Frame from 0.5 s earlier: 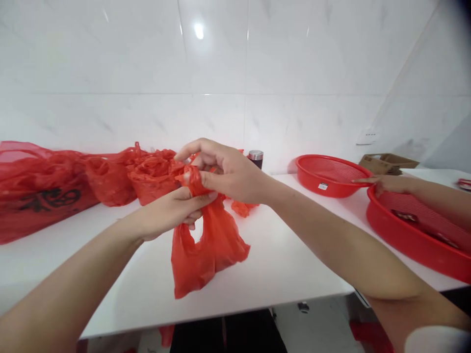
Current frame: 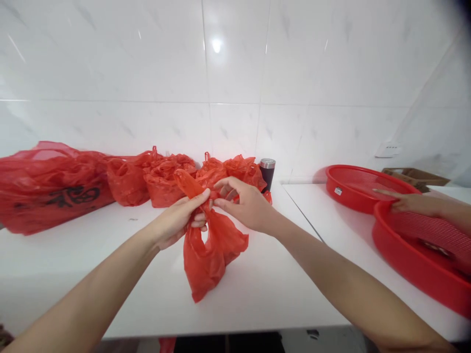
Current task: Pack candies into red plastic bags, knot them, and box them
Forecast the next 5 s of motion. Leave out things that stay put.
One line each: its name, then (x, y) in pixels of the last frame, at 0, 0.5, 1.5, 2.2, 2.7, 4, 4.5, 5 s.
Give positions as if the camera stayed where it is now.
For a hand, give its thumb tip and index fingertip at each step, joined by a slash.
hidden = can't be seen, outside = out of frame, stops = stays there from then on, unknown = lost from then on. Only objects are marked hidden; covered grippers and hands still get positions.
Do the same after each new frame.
red plastic bag: (211, 250) (202, 243) (215, 258) (216, 252) (218, 252) hidden (73, 263) (73, 263)
red plastic bag: (266, 198) (266, 198) (266, 198) (266, 198) (266, 198) (268, 202) (248, 204) (226, 238)
left hand: (211, 192)/(207, 210) (213, 225)/(216, 224) (177, 250)/(179, 265) (199, 241)/(203, 241) (197, 242)/(201, 240) unknown
right hand: (218, 198)/(217, 194) (221, 198)/(210, 188) (257, 228)/(257, 236) (242, 226)/(240, 227) (245, 231)/(239, 225) (264, 219)/(264, 214) (259, 236)/(255, 239) (250, 236)/(251, 228)

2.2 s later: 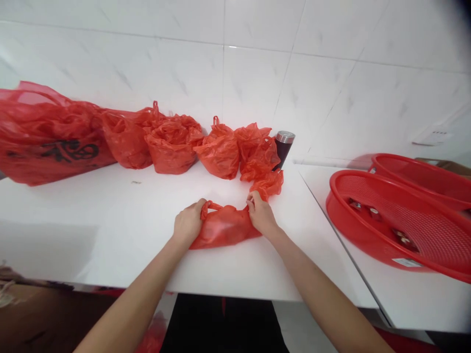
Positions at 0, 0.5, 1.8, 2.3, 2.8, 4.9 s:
red plastic bag: (223, 227) (224, 226) hidden (46, 225) stops
red plastic bag: (266, 182) (266, 182) (283, 179) (280, 176) (244, 222) hidden
right hand: (250, 202)/(247, 202) (251, 207)/(246, 200) (274, 197)/(274, 192) (272, 214)/(267, 218) (262, 213)/(263, 205) (343, 218)/(343, 210)

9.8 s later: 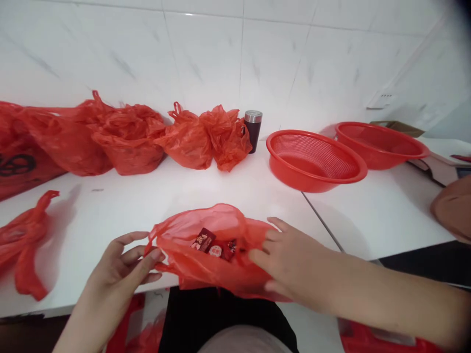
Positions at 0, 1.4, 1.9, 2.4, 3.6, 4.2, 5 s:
red plastic bag: (217, 253) (167, 263) (154, 261) (133, 257) (143, 236) (174, 239) (196, 213)
handful of wrapped candies: (215, 246) (170, 263) hidden hidden hidden hidden hidden
left hand: (164, 253)/(150, 239) (103, 173)/(121, 159) unknown
right hand: (264, 286)/(259, 275) (236, 302)/(200, 242) unknown

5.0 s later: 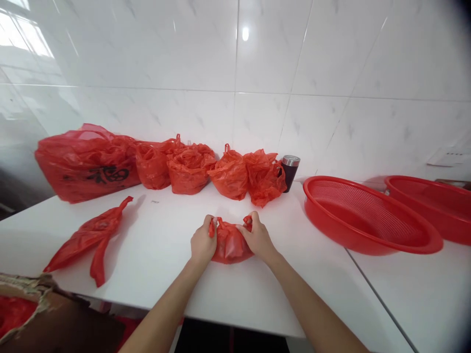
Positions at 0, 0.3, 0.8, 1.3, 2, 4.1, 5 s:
red plastic bag: (230, 242) (233, 236) (236, 232) (231, 232) (220, 234) (96, 221) (96, 221)
red plastic bag: (265, 179) (265, 179) (265, 179) (265, 179) (265, 179) (267, 179) (266, 238)
left hand: (214, 219)/(216, 227) (217, 216)/(218, 223) (219, 216)/(218, 222) (208, 220)/(205, 224) (224, 218)/(221, 218) (165, 218)/(165, 206) (229, 234)/(227, 229)
right hand: (239, 226)/(247, 224) (244, 225)/(252, 226) (258, 228)/(258, 226) (252, 227)/(264, 227) (259, 221)/(268, 217) (262, 206)/(260, 200) (271, 231)/(278, 239)

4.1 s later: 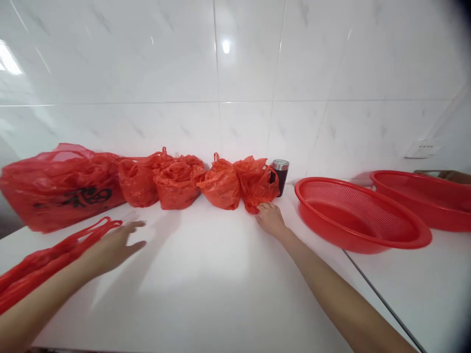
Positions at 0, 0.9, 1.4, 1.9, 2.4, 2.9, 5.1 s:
red plastic bag: (259, 186) (262, 253) (245, 261) (223, 267) (229, 287) (238, 278) (264, 284)
left hand: (153, 240)/(153, 226) (223, 250)/(221, 244) (245, 293)/(216, 252) (171, 268)/(169, 256) (181, 257)/(194, 227) (183, 281)/(199, 261) (219, 267)/(219, 251)
right hand: (257, 215)/(254, 209) (267, 242)/(276, 250) (220, 281)/(216, 273) (258, 257)/(260, 252) (279, 323)/(256, 333) (263, 283)/(262, 279) (294, 217)/(302, 208)

